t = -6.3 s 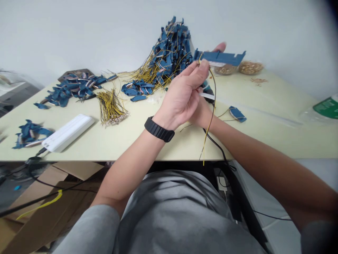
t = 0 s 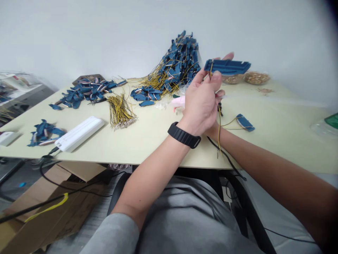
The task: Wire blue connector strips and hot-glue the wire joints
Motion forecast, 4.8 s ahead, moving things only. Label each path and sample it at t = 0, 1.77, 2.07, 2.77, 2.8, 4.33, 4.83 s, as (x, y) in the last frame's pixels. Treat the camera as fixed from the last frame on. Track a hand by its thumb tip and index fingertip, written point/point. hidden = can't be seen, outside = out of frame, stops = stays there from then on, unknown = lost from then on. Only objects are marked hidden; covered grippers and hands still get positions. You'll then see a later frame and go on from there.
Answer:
blue connector strip with yellow wire: (227, 67) (224, 61) (226, 61) (200, 61) (196, 61) hidden (165, 114)
left hand: (220, 72)/(216, 73) (217, 73)/(211, 72) (218, 72)/(216, 70) (187, 76)/(206, 56) (185, 75)/(204, 54) (209, 96)/(212, 95) (209, 92)/(212, 94)

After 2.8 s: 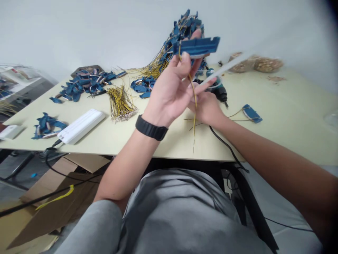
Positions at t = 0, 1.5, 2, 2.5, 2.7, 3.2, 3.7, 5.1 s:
pink hot glue gun with glue stick: hidden (198, 97) (200, 91) (201, 91) (199, 91) (178, 78) (181, 79) (185, 80)
blue connector strip with yellow wire: (196, 47) hidden (165, 107) stops
left hand: (183, 64)/(205, 39) (210, 86)/(212, 85) (209, 82)/(212, 84) (210, 83)/(220, 81) unknown
right hand: (183, 101)/(186, 104) (184, 99)/(188, 100) (189, 94)/(201, 98) (188, 93)/(197, 99) (188, 94)/(196, 99) (172, 90)/(175, 96) (174, 92)/(177, 96) (175, 92)/(177, 96)

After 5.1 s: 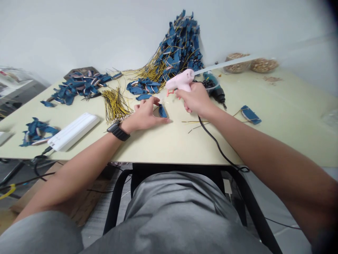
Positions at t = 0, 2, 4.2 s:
pink hot glue gun with glue stick: (182, 81) (188, 95) (190, 92)
blue connector strip with yellow wire: (163, 111) (162, 111) (170, 108)
left hand: (172, 122)/(161, 104) (168, 120)/(158, 109) (170, 107)/(165, 116)
right hand: (172, 93)/(175, 97) (185, 105)/(191, 103) (175, 109)/(167, 101)

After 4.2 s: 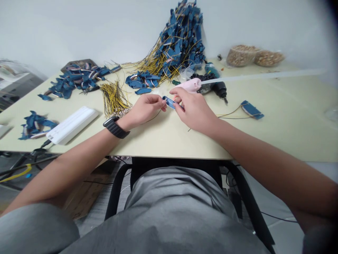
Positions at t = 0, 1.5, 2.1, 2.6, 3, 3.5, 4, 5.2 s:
blue connector strip with yellow wire: (170, 102) (172, 100) (171, 101) (174, 100) (172, 101) (175, 100) (177, 101) (160, 94)
left hand: (170, 101)/(165, 110) (170, 94)/(165, 109) (170, 94)/(166, 109) (174, 95)/(166, 110) (173, 101)/(165, 106) (167, 104)/(169, 96) (174, 103)/(169, 96) (160, 91)/(152, 93)
right hand: (174, 103)/(167, 95) (175, 99)/(164, 96) (177, 100)/(164, 94) (177, 98)/(164, 95) (177, 100)/(163, 95) (178, 100)/(169, 98) (176, 96)/(172, 90) (185, 102)/(203, 114)

